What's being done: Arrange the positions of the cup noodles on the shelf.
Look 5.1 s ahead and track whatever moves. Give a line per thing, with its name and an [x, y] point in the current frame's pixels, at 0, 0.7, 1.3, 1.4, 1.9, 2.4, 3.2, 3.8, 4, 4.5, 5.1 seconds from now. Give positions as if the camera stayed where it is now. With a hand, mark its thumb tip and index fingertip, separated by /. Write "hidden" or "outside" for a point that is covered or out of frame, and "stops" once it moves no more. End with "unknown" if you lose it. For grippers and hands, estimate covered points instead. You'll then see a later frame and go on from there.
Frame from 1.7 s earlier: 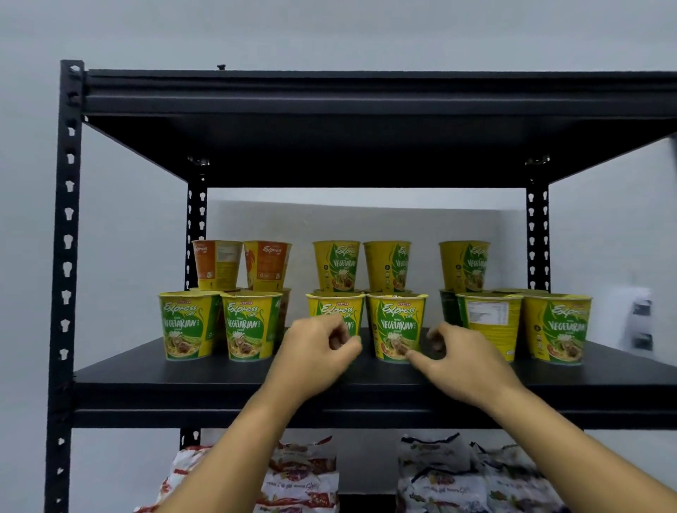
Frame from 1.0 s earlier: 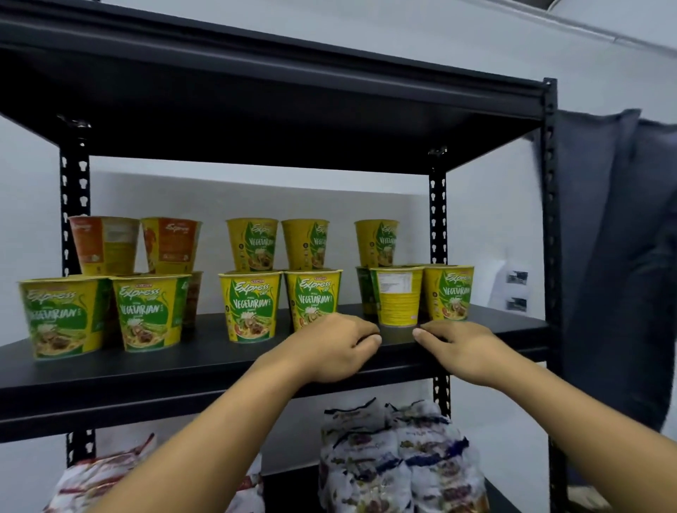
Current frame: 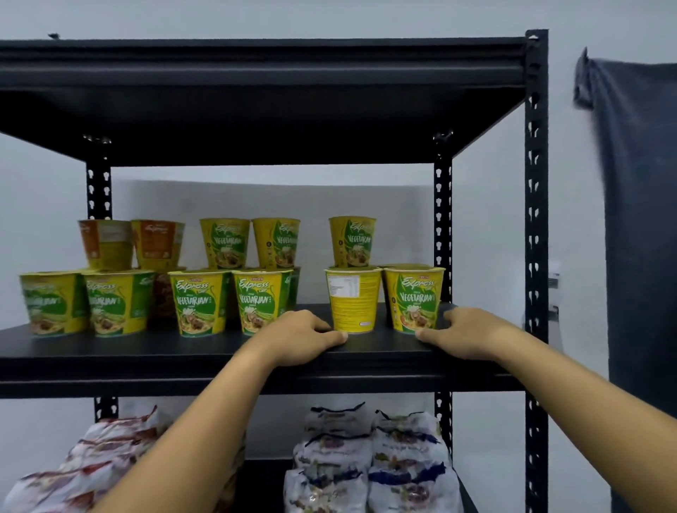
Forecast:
yellow-green vegetarian noodle cup: [353, 300] [353, 300] [355, 300] [355, 299] [353, 300] [353, 299] [354, 299] [354, 299] [354, 299] [355, 298] [354, 243]
left hand: [348, 330]/[336, 342] [348, 329]/[323, 309] [384, 305]/[330, 284] [389, 304]/[336, 285] [352, 308]/[329, 285] [367, 309]/[338, 295] [347, 312]/[330, 289] [357, 312]/[326, 282] [360, 312]/[325, 277] [363, 310]/[339, 282] [365, 251]/[330, 225]
right hand: [416, 331]/[434, 324] [401, 315]/[426, 303] [405, 313]/[430, 305] stops

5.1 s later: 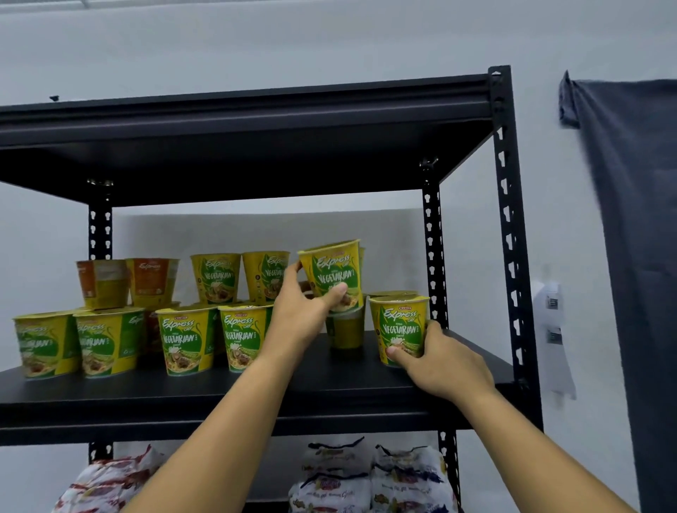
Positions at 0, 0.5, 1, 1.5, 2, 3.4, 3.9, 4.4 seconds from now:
yellow-green vegetarian noodle cup: [333, 276] [387, 268] [392, 268] [393, 268] [417, 266] [435, 264] stops
yellow-green vegetarian noodle cup: [400, 330] [398, 333] [398, 332] [398, 332] [422, 328] [441, 326] stops
left hand: [346, 284]/[312, 258] [398, 273]/[377, 259] [399, 280]/[381, 269] [407, 333]/[387, 309] [432, 333]/[409, 311] [301, 373]/[306, 371] [216, 381]/[221, 379] [166, 348]/[161, 348]
right hand: [390, 343]/[420, 335] [388, 343]/[417, 334] [390, 343]/[418, 333] [410, 359]/[430, 354] [428, 360]/[446, 387] [318, 373]/[319, 364] [255, 377]/[271, 365] [225, 367]/[264, 327]

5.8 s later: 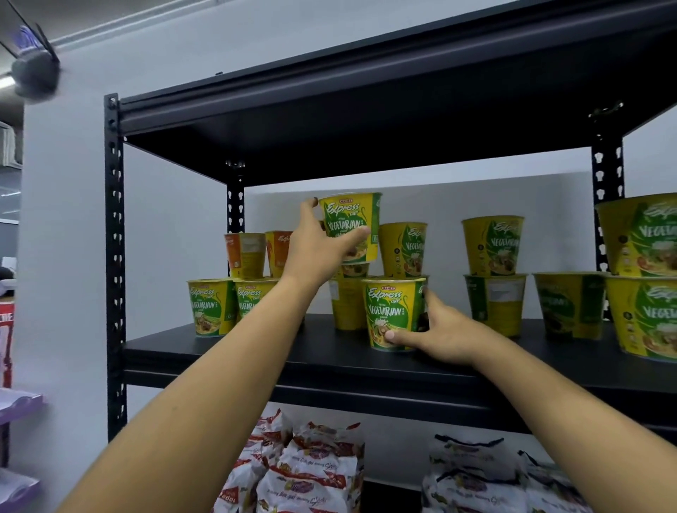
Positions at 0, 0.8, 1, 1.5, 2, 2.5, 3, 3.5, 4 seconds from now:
yellow-green vegetarian noodle cup: [350, 227] [390, 246] [389, 246] [424, 244] [529, 239] [591, 237] [596, 239] stops
yellow-green vegetarian noodle cup: [394, 313] [395, 314] [392, 315] [428, 318] [532, 320] [594, 322] [598, 320] [602, 320] [608, 319]
left hand: [369, 227]/[323, 198] [401, 253]/[358, 224] [401, 296]/[367, 265] [434, 316]/[408, 283] [534, 319]/[495, 284] [598, 320]/[545, 286] [606, 317]/[542, 285] [599, 322]/[547, 294] [481, 355]/[465, 351]
right hand: [385, 331]/[402, 285] [385, 332]/[399, 287] [383, 330]/[395, 294] [467, 353]/[472, 341] [573, 376]/[546, 352] [652, 389]/[614, 355] [653, 381]/[636, 381] [656, 380]/[636, 379] [546, 379]/[515, 360]

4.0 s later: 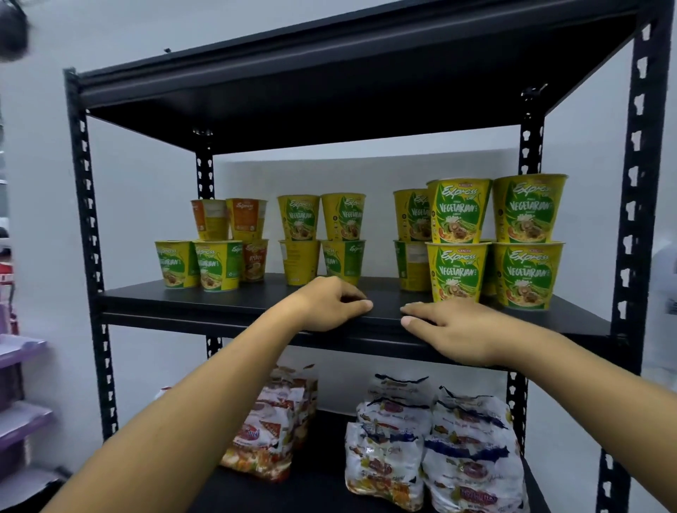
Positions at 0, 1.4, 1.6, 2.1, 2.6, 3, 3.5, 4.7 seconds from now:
yellow-green vegetarian noodle cup: [178, 263] [178, 263] [178, 263] [178, 264] [163, 236] [180, 205] [203, 216] [221, 214]
left hand: [371, 301]/[368, 300] [158, 284]/[166, 286] [150, 269]/[148, 267] [179, 265]/[155, 228] [169, 236]/[139, 206] [186, 208]/[161, 185] [204, 215]/[189, 200] [202, 285]/[209, 290]
right hand: [401, 316]/[397, 305] [190, 281]/[226, 268] [198, 279]/[247, 255] [193, 268]/[231, 253] [196, 269]/[233, 253] [194, 269]/[231, 251] [193, 270]/[230, 253] [205, 279]/[236, 251]

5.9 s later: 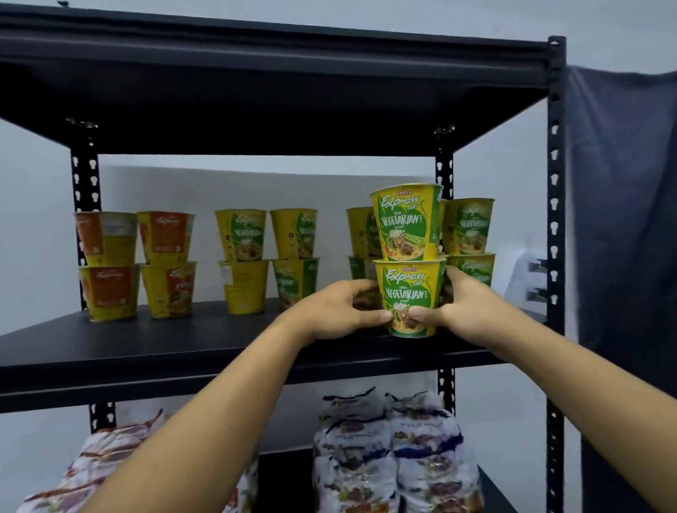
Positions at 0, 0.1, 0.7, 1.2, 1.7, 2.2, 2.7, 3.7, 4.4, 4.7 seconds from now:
yellow-green vegetarian noodle cup: [407, 222] [428, 221] [494, 221] [493, 222] [497, 222] [497, 222] hidden hidden hidden hidden
yellow-green vegetarian noodle cup: [410, 297] [431, 298] [496, 293] [494, 291] [498, 292] [498, 292] hidden hidden hidden hidden
left hand: [392, 313]/[393, 288] [412, 314]/[413, 289] [437, 312]/[433, 312] [433, 313]/[429, 313] [426, 321]/[419, 319] [343, 324]/[339, 327] [151, 338]/[156, 343] [77, 329]/[87, 338] [102, 289]/[75, 266] [108, 293]/[94, 273]
right hand: [403, 311]/[417, 274] [424, 312]/[438, 276] [485, 305]/[503, 276] [483, 302]/[513, 274] [485, 303]/[499, 265] [358, 322]/[354, 305] [172, 335]/[196, 320] [63, 337]/[88, 322] stops

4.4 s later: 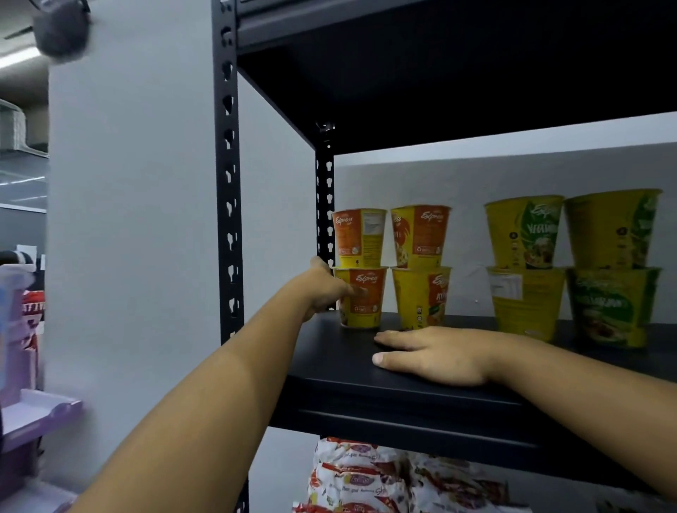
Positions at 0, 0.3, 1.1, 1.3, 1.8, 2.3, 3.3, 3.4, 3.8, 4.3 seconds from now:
yellow-orange chicken noodle cup: [361, 297] [360, 297] [361, 302] [358, 307] [356, 315] stops
left hand: [365, 294]/[332, 267] [367, 298]/[345, 275] [368, 301]/[344, 279] [368, 305]/[339, 280] [366, 313]/[330, 277] [354, 339]/[340, 289] [358, 345]/[336, 289] [360, 345]/[336, 292] [361, 344]/[343, 294] [360, 344]/[345, 295]
right hand: [371, 352]/[369, 332] [371, 350]/[369, 332] [369, 347]/[384, 341] [368, 350]/[386, 342] [361, 355]/[382, 328] [366, 333]/[378, 305] [359, 306]/[371, 280] [357, 308]/[371, 279] [356, 311]/[372, 280] [374, 273]/[393, 252]

